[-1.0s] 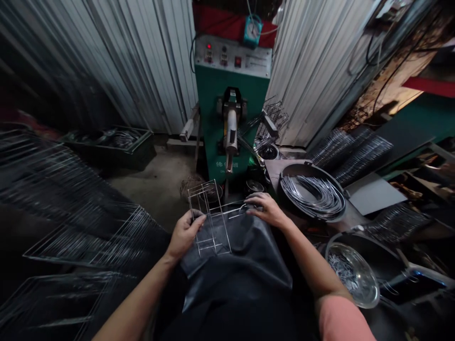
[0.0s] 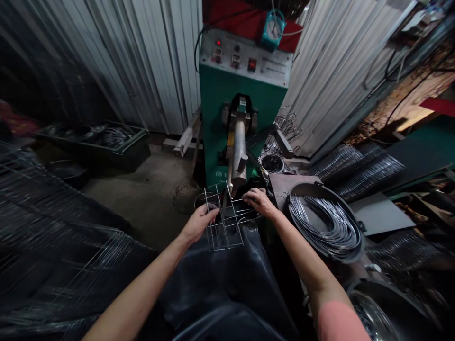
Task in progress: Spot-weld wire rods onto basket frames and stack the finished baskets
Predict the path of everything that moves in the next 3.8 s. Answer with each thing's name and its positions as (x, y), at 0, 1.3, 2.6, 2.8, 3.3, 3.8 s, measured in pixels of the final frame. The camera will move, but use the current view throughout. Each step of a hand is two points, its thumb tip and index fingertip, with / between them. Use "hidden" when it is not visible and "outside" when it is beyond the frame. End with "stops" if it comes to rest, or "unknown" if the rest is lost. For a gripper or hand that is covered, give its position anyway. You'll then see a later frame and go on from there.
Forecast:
wire basket frame with arched handle: (225, 217) (227, 214) (225, 208) (224, 207) (217, 222) (205, 258)
left hand: (220, 209)/(217, 213) (223, 204)/(217, 209) (221, 195)/(216, 199) (221, 195)/(215, 198) (208, 216)/(203, 220) (173, 240)/(166, 253)
right hand: (243, 199)/(241, 200) (247, 203)/(250, 205) (241, 194)/(246, 197) (242, 193)/(246, 196) (249, 213)/(250, 201) (283, 214)/(278, 206)

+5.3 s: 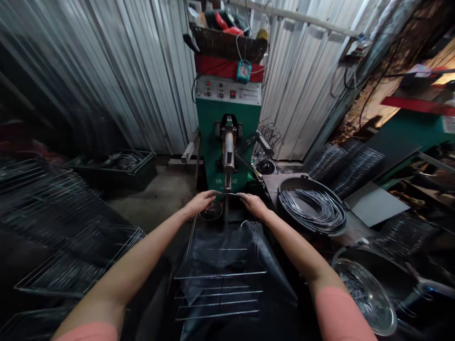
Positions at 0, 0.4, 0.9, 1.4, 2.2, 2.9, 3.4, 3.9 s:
wire basket frame with arched handle: (221, 265) (223, 265) (225, 253) (228, 254) (228, 255) (228, 252) stops
left hand: (218, 200)/(222, 195) (219, 200)/(223, 194) (219, 193)/(222, 191) (217, 192)/(221, 191) stops

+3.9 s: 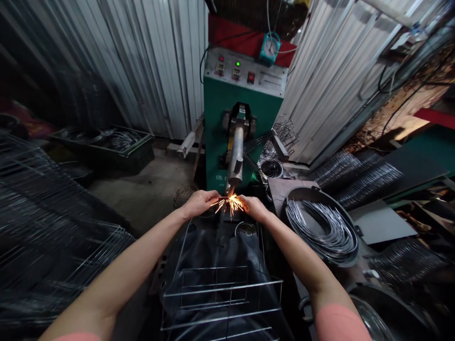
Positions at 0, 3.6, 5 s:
wire basket frame with arched handle: (222, 279) (213, 279) (210, 283)
right hand: (239, 202)/(235, 201) (259, 327)/(242, 323) (349, 314)/(350, 311)

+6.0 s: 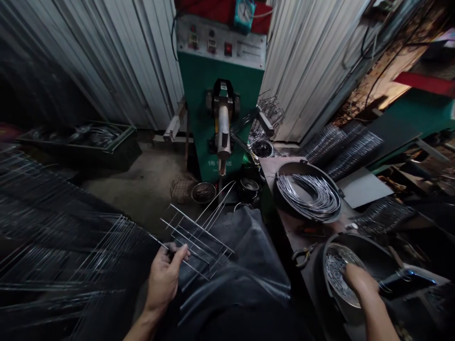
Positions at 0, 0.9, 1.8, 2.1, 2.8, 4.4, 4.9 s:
wire basket frame with arched handle: (199, 237) (206, 228) (208, 203) (208, 205) (204, 204) hidden hidden
short wire piece: hidden (229, 189) (227, 173) (227, 174) hidden hidden hidden
left hand: (187, 244)/(179, 248) (197, 234)/(191, 241) (201, 206)/(196, 213) unknown
right hand: (331, 254)/(334, 262) (228, 188)/(228, 197) (227, 172)/(228, 180) (227, 171)/(227, 178) (228, 202)/(225, 208) (333, 248)/(336, 249) (337, 265)/(337, 262)

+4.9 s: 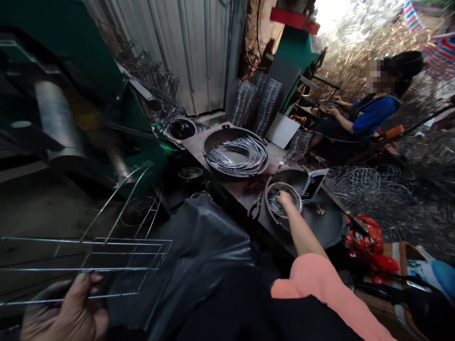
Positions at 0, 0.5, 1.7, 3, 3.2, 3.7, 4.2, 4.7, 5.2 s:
wire basket frame with arched handle: hidden (100, 255) (110, 266) (114, 253) (119, 242) (111, 238) stops
short wire piece: hidden hidden (127, 205) (123, 199) (124, 194) (124, 187) (123, 184) (123, 183) hidden
right hand: (279, 197)/(279, 195) (283, 193)/(280, 196) (124, 204)/(136, 210) (123, 197)/(133, 206) (123, 190)/(134, 199) (123, 184)/(132, 191) (120, 181)/(129, 188) (120, 180)/(130, 187) (128, 197)/(131, 202)

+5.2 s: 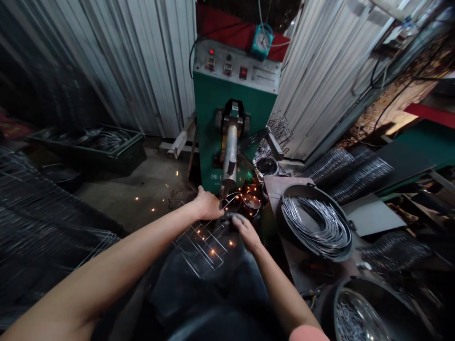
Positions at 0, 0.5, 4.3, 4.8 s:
rectangular wire basket frame: hidden hidden outside (177, 308)
left hand: (225, 211)/(214, 210) (224, 207)/(211, 207) outside (120, 281)/(123, 287)
right hand: (230, 218)/(226, 220) (222, 242)/(220, 253) unknown

